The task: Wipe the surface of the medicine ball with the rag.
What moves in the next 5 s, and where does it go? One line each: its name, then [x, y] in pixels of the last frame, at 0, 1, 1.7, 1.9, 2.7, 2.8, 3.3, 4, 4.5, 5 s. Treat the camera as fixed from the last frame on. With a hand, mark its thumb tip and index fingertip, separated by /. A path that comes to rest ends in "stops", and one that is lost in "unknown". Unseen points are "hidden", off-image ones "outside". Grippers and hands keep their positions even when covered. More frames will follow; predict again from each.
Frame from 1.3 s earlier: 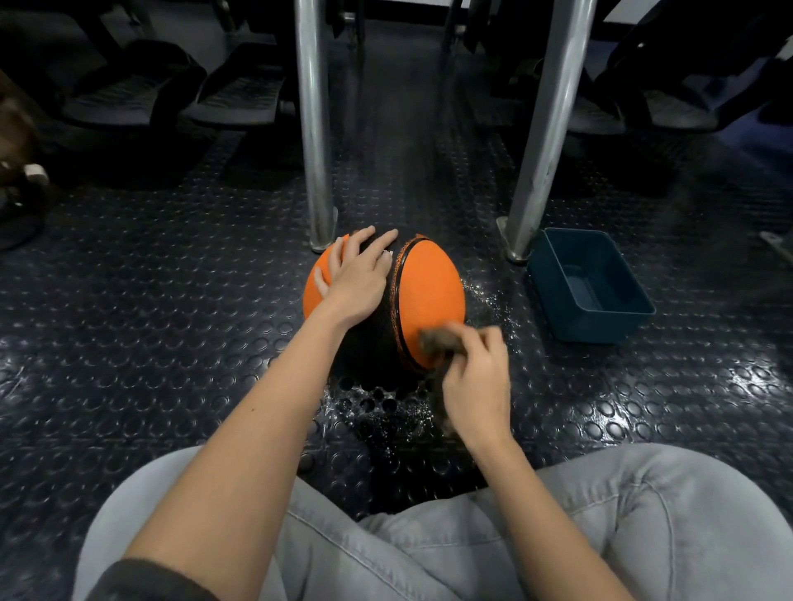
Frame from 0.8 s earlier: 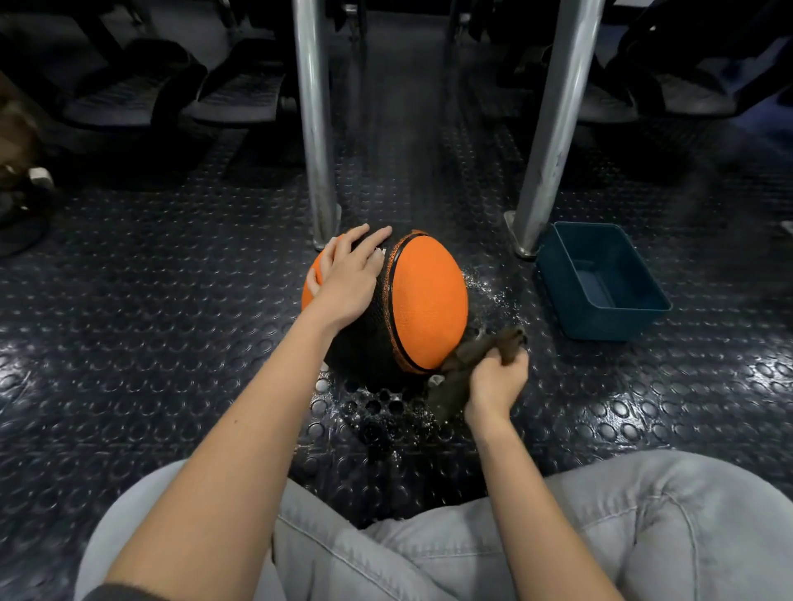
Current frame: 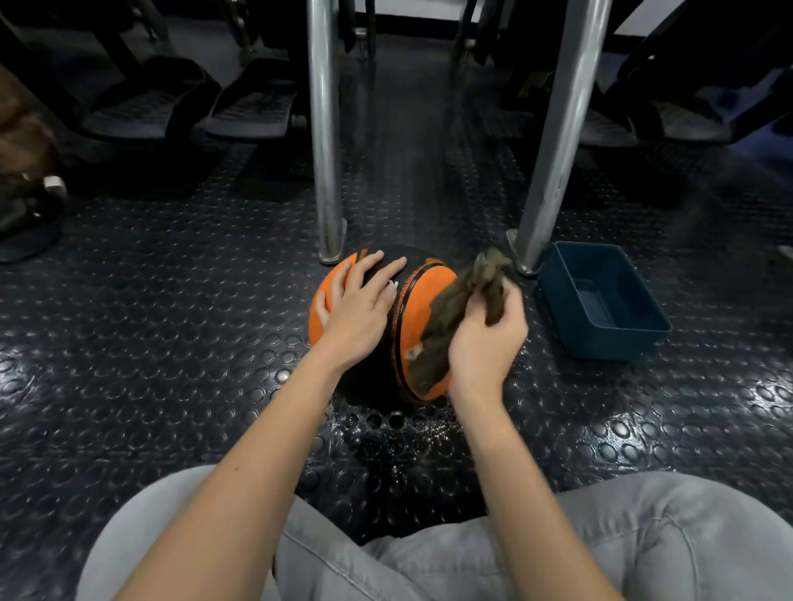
orange and black medicine ball: [388, 328] [397, 326] [397, 321] [394, 318] [393, 323] [396, 325] [403, 331] [414, 329] stops
dark olive-brown rag: [454, 316] [442, 395] [423, 401] [448, 414] [417, 293] [405, 286] [496, 345] [447, 253] [514, 356] [502, 314]
left hand: [391, 279]/[406, 254] [400, 285]/[416, 259] [399, 266]/[415, 248] [392, 257]/[409, 241] [399, 277]/[415, 247] [401, 287]/[419, 252] [416, 291]/[427, 260] [447, 311]/[374, 250] [447, 306]/[378, 249] [409, 295]/[358, 260]
right hand: [479, 295]/[478, 272] [460, 398]/[467, 375] [444, 416]/[418, 389] [475, 418]/[458, 391] [433, 311]/[429, 278] [421, 309]/[413, 281] [493, 320]/[484, 306] [457, 243]/[430, 234] [496, 321]/[488, 311] [502, 296]/[501, 276]

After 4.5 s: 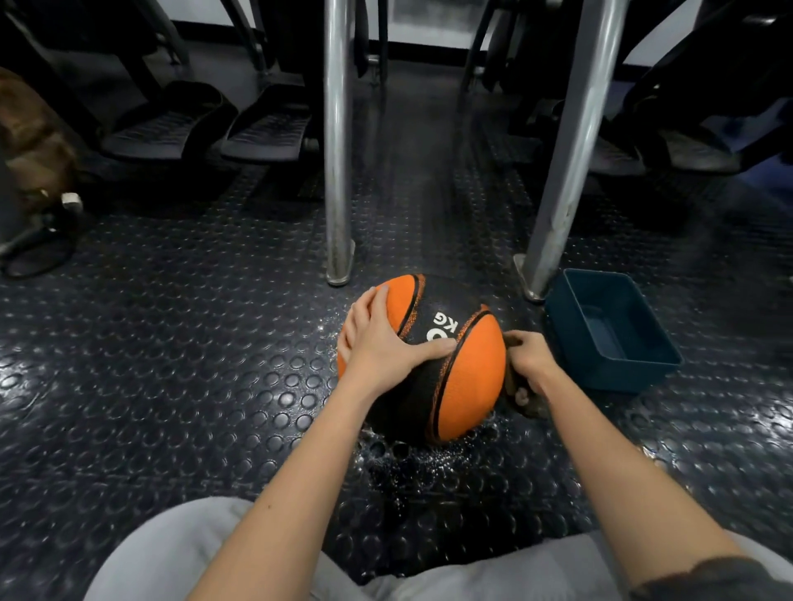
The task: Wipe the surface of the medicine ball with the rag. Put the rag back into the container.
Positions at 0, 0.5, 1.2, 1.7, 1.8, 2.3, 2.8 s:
dark olive-brown rag: [520, 387] [509, 346] [519, 356] [568, 380] [570, 378] [628, 337] [657, 298]
left hand: [454, 338]/[386, 278] [417, 326]/[366, 288] [427, 331]/[389, 282] [537, 325]/[528, 309] [553, 325]/[546, 315] [628, 284]/[660, 280] [624, 286]/[628, 256]
right hand: [503, 350]/[494, 339] [510, 328]/[508, 307] [519, 332]/[516, 307] [548, 350]/[553, 316] [555, 355]/[561, 313] [628, 346]/[626, 321] [673, 286]/[686, 274]

